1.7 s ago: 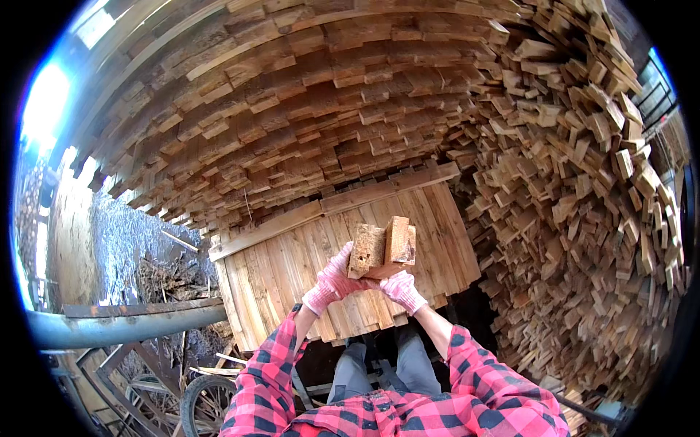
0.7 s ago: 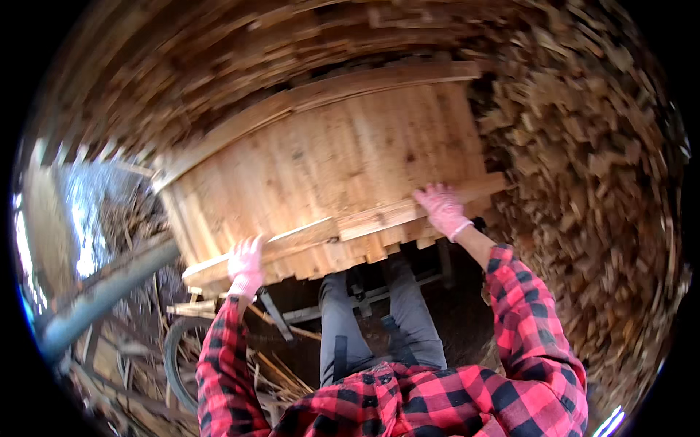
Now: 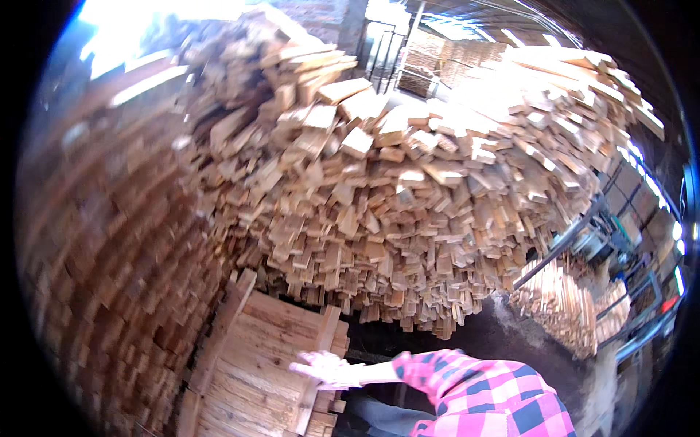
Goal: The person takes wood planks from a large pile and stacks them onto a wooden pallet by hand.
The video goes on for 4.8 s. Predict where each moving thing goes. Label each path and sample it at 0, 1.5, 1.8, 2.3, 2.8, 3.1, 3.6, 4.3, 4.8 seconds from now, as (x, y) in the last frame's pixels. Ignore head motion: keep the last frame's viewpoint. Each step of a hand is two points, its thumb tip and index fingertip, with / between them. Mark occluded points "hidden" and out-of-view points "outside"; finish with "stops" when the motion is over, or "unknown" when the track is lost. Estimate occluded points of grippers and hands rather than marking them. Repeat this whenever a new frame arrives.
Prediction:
bundle of wooden planks: (410, 122) (433, 125) (439, 130) (405, 143) (404, 149) (389, 184) (365, 202) (274, 366) (206, 385)
left hand: outside (422, 170)/(434, 131) (459, 198)/(434, 139) (423, 103)/(412, 139) (406, 123)/(392, 143) (409, 250)/(370, 217) (381, 242)/(361, 218) (274, 394)/(258, 376) (255, 408)/(233, 401)
right hand: (320, 382)/(292, 362) (436, 162)/(430, 136) (452, 193)/(442, 168) (455, 135)/(435, 140) (429, 195)/(434, 154) (428, 211)/(401, 196) (393, 275)/(382, 249) (290, 368)/(270, 359) (258, 388)/(212, 342)

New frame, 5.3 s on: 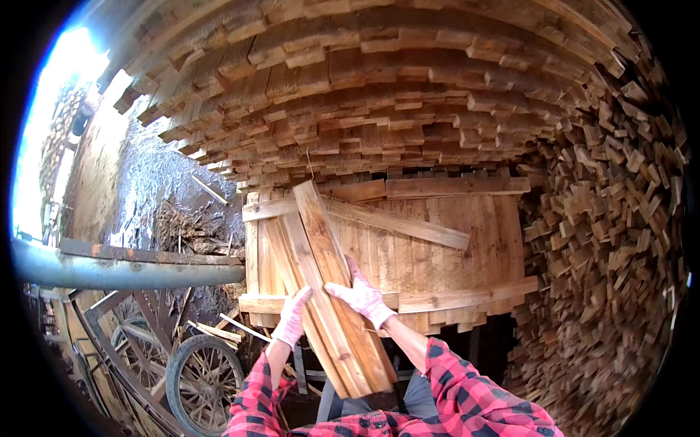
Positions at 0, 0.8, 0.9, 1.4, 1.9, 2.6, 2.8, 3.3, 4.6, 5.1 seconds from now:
narrow wooden plank: (396, 223) (360, 227) (363, 232) (381, 258) stops
brown wooden plank: hidden (322, 256) (322, 256) (322, 256) (350, 252) (364, 257) stops
thin wooden plank: hidden (279, 252) (279, 252) (279, 252) (279, 252) (279, 252) (279, 252) (279, 252) (363, 260) (310, 256)
wide wooden plank: hidden hidden hidden (305, 268) (305, 268) (303, 268) (303, 266) (263, 264) stops
pale wooden plank: hidden (296, 265) (295, 267) (282, 270) (289, 270) (257, 258) (253, 255) stops
pale narrow wooden plank: hidden (279, 264) (279, 266) (261, 277) (281, 270) hidden hidden hidden hidden hidden
left hand: (310, 287)/(314, 285) (310, 275)/(279, 256) (308, 275)/(280, 256) (271, 277)/(260, 262) (294, 278)/(278, 266) (270, 265)/(252, 255) (264, 264)/(248, 254) (255, 258)/(246, 249) stops
right hand: (328, 286)/(352, 257) (395, 265)/(408, 231) (398, 280)/(420, 248) (352, 267)/(379, 249) (338, 267)/(363, 240) (311, 275)/(323, 250) (291, 281)/(306, 253) (291, 265)/(301, 243) (358, 278)/(372, 251) (304, 273)/(316, 252)

